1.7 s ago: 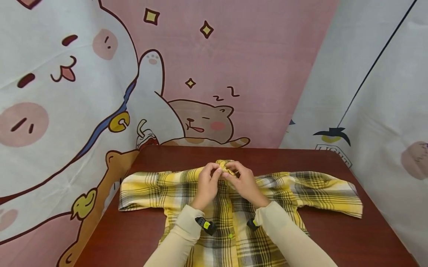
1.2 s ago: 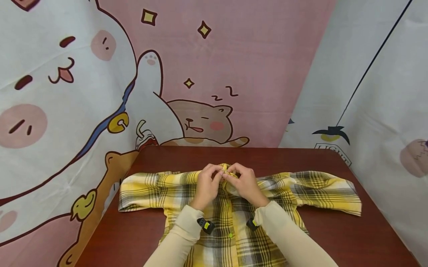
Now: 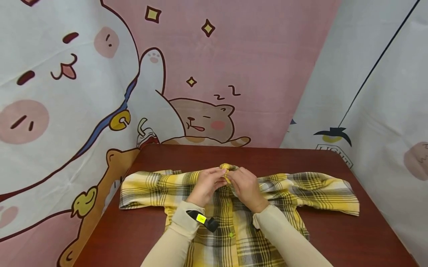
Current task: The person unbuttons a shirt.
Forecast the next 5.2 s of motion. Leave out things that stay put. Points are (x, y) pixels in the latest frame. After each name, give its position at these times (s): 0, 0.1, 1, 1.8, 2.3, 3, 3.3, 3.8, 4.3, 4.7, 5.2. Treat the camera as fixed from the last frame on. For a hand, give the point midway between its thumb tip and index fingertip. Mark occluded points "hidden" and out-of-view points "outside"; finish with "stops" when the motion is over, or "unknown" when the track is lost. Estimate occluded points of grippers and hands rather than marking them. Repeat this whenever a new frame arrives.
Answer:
left hand: (232, 171) (231, 171) (231, 172) (232, 173) (233, 174) (231, 175) (229, 175) (231, 177) (230, 176) (228, 176) (206, 167)
right hand: (232, 176) (233, 176) (231, 181) (233, 178) (234, 181) (236, 178) (231, 176) (232, 178) (232, 178) (231, 178) (254, 166)

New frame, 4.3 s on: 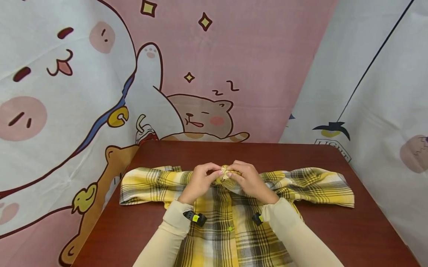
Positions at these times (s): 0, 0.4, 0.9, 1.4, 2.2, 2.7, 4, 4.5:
left hand: (229, 172) (227, 172) (205, 163) (209, 171) (231, 177) (229, 171) (227, 170) (212, 165)
right hand: (230, 174) (229, 174) (252, 162) (257, 180) (229, 180) (231, 176) (230, 173) (246, 168)

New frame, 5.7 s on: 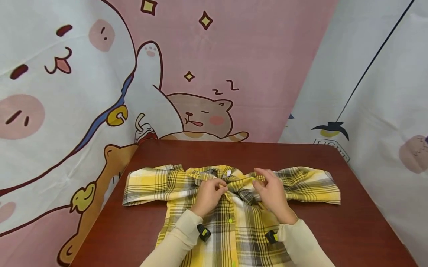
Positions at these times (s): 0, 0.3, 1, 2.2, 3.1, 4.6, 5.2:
left hand: (233, 188) (236, 182) (234, 176) (234, 176) (204, 165) (238, 180) (234, 179)
right hand: (256, 177) (235, 175) (235, 182) (236, 180) (263, 170) (235, 184) (237, 185)

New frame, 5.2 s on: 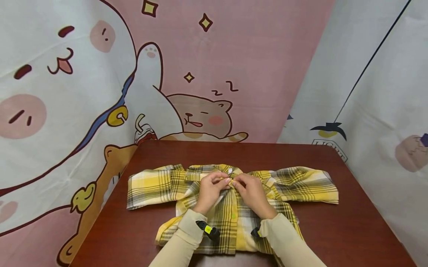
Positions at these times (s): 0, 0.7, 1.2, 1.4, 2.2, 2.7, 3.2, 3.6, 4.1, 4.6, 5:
left hand: (234, 178) (234, 179) (234, 178) (234, 178) (232, 176) (210, 165) (202, 174) (219, 177) (230, 195) (231, 184) (230, 181)
right hand: (237, 184) (236, 182) (237, 181) (237, 181) (238, 180) (255, 169) (259, 178) (249, 171) (230, 184) stops

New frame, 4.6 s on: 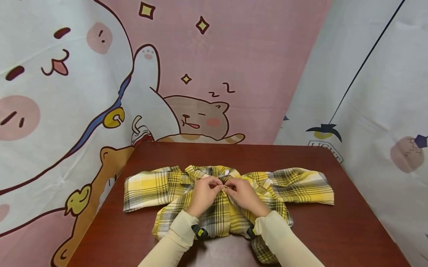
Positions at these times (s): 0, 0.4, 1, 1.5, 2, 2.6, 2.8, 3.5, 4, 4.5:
yellow plaid shirt: (226, 200) (226, 199) (226, 199) (226, 198) (226, 198) (228, 199) (228, 199) (228, 198) (227, 179) (227, 174)
left hand: (228, 185) (227, 182) (227, 181) (226, 181) (221, 176) (202, 180) (205, 193) (212, 226) (215, 198) (181, 182)
right hand: (228, 189) (228, 187) (231, 184) (229, 184) (233, 178) (261, 178) (267, 182) (255, 226) (252, 196) (282, 188)

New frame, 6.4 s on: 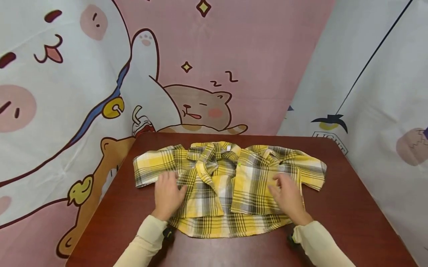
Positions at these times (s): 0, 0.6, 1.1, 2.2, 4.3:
left hand: (195, 189) (226, 212) (231, 228) unknown
right hand: (268, 189) (250, 209) (252, 230) unknown

